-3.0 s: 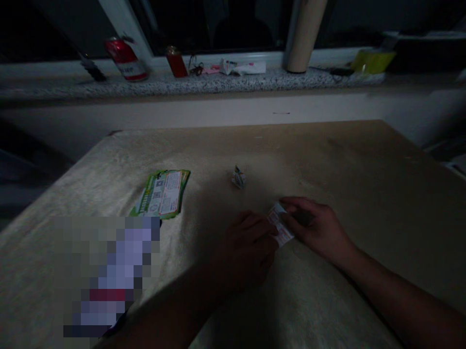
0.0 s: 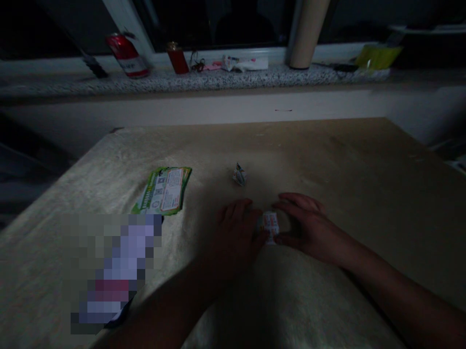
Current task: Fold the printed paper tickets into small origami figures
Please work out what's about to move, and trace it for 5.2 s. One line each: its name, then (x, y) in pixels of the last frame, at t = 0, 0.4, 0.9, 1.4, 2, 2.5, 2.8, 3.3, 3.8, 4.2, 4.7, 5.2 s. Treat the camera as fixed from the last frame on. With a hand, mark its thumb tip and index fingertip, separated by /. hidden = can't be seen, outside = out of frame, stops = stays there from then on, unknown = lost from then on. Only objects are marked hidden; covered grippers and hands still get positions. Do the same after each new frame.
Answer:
folded white printed paper ticket: (269, 227) (271, 224) (270, 220) (278, 232) (279, 237) (281, 239) (282, 237) (277, 241) (270, 245) (270, 246) (268, 245) (272, 247)
left hand: (265, 232)/(262, 216) (270, 241)/(271, 227) (270, 232)/(269, 227) (272, 231)/(271, 231) (270, 229)/(269, 230) (278, 239)/(279, 241) (276, 239)/(278, 241) (269, 231)/(272, 234) (262, 229)/(262, 235) (261, 227)/(261, 229) (260, 228)/(260, 234) (266, 238)/(270, 237)
right hand: (280, 236)/(273, 209) (279, 237)/(274, 209) (280, 231)/(273, 227) (282, 231)/(282, 232) (281, 231)/(283, 233) (285, 237)/(284, 239) (286, 238)/(283, 241) (288, 230)/(291, 235) (278, 220)/(277, 220) (272, 225)/(274, 216) (277, 224)/(279, 223) (275, 224)/(276, 221)

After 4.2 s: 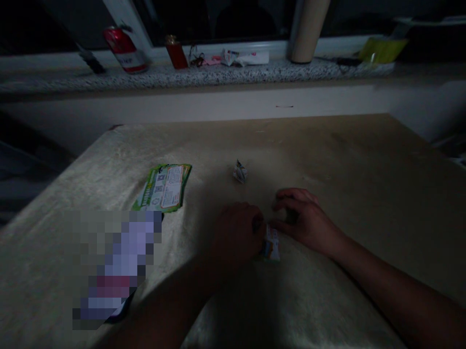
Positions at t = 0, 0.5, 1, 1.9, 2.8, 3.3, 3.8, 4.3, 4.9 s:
folded white printed paper ticket: (271, 243) (269, 242) (273, 244) (273, 242) (270, 238) (266, 262) (266, 258) (272, 246) (279, 227)
left hand: (262, 224)/(261, 226) (261, 226)/(260, 231) (266, 235)/(270, 234) (270, 236)/(272, 234) (270, 246)/(270, 224) (264, 230)/(265, 226) (266, 270)/(267, 241) (271, 237)/(269, 237) (275, 239)/(277, 245)
right hand: (272, 222)/(275, 213) (277, 221)/(279, 220) (276, 221)/(276, 218) (281, 241)/(271, 222) (279, 259)/(269, 223) (282, 230)/(283, 233) (278, 225)/(279, 227) (277, 222)/(285, 231) (283, 220)/(287, 227)

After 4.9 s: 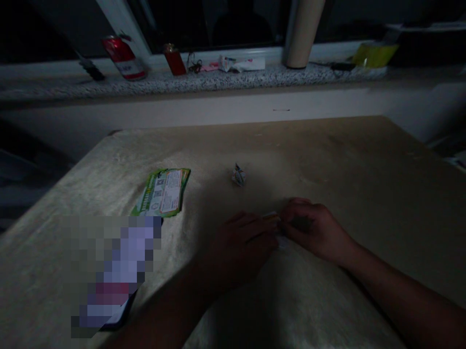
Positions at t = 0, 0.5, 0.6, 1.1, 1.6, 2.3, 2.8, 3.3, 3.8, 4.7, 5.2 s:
folded white printed paper ticket: (277, 231) (274, 233) (274, 233) (273, 231) (273, 223) (274, 225) (273, 224) stops
left hand: (274, 243)/(276, 249) (264, 246)/(267, 246) (263, 247)/(267, 242) (269, 256)/(275, 247) (265, 236)/(269, 237) (260, 231)/(259, 232) (264, 237)/(264, 234) (275, 251)/(279, 249) (273, 247)/(276, 247) (271, 252)/(276, 248) (276, 249)/(278, 251)
right hand: (282, 224)/(286, 231) (286, 229)/(289, 231) (285, 232)/(288, 235) (281, 234)/(280, 236) (281, 229)/(274, 231) (280, 236)/(272, 238) (277, 236)/(270, 236) (277, 233)/(271, 239) stops

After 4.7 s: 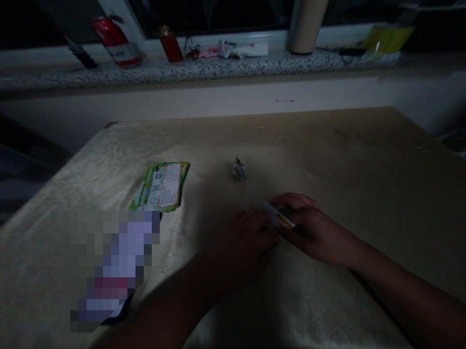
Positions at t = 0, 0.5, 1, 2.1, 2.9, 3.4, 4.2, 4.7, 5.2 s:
left hand: (272, 246)/(278, 243) (278, 244)/(280, 246) (268, 233)/(268, 235) (276, 246)/(284, 244) (273, 234)/(278, 229) (271, 232)/(274, 229) (260, 229)/(257, 233) stops

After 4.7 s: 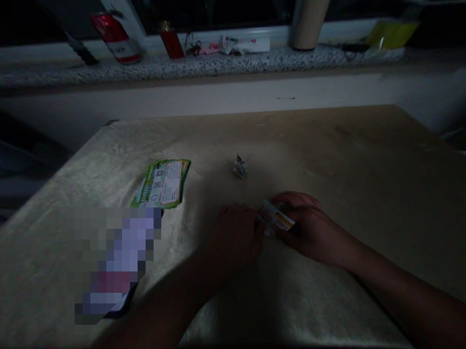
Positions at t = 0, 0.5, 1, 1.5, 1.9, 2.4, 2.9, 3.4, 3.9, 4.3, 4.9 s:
right hand: (280, 230)/(271, 228) (279, 231)/(271, 225) (280, 229)/(271, 229) (280, 232)/(271, 227) (280, 231)/(272, 227) (280, 229)/(270, 227) (279, 227)/(272, 230) (275, 225)/(270, 222) (272, 223)/(270, 221) (270, 222)/(268, 217) (270, 222)/(268, 216)

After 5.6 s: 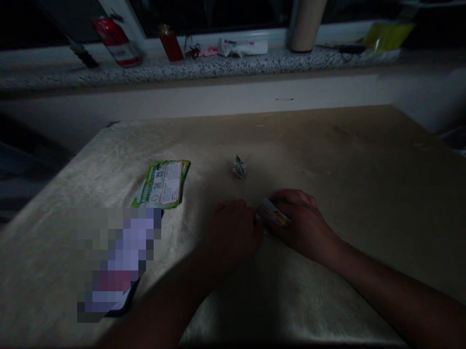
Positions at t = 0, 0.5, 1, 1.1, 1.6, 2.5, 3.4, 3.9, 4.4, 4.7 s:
left hand: (259, 220)/(253, 226) (261, 222)/(250, 230) (257, 227)/(246, 232) (254, 228)/(243, 233) (256, 228)/(256, 232) (254, 231)/(264, 227) (254, 231)/(264, 224) (255, 232)/(261, 225) (262, 213)/(260, 211) (261, 214)/(259, 211)
right hand: (268, 221)/(268, 216) (269, 221)/(267, 217) (271, 221)/(267, 215) (270, 221)/(267, 215) (271, 221)/(268, 216) (268, 220)/(267, 215) (282, 230)/(275, 210) (279, 231)/(277, 223) (278, 221)/(278, 221) (278, 217)/(283, 222)

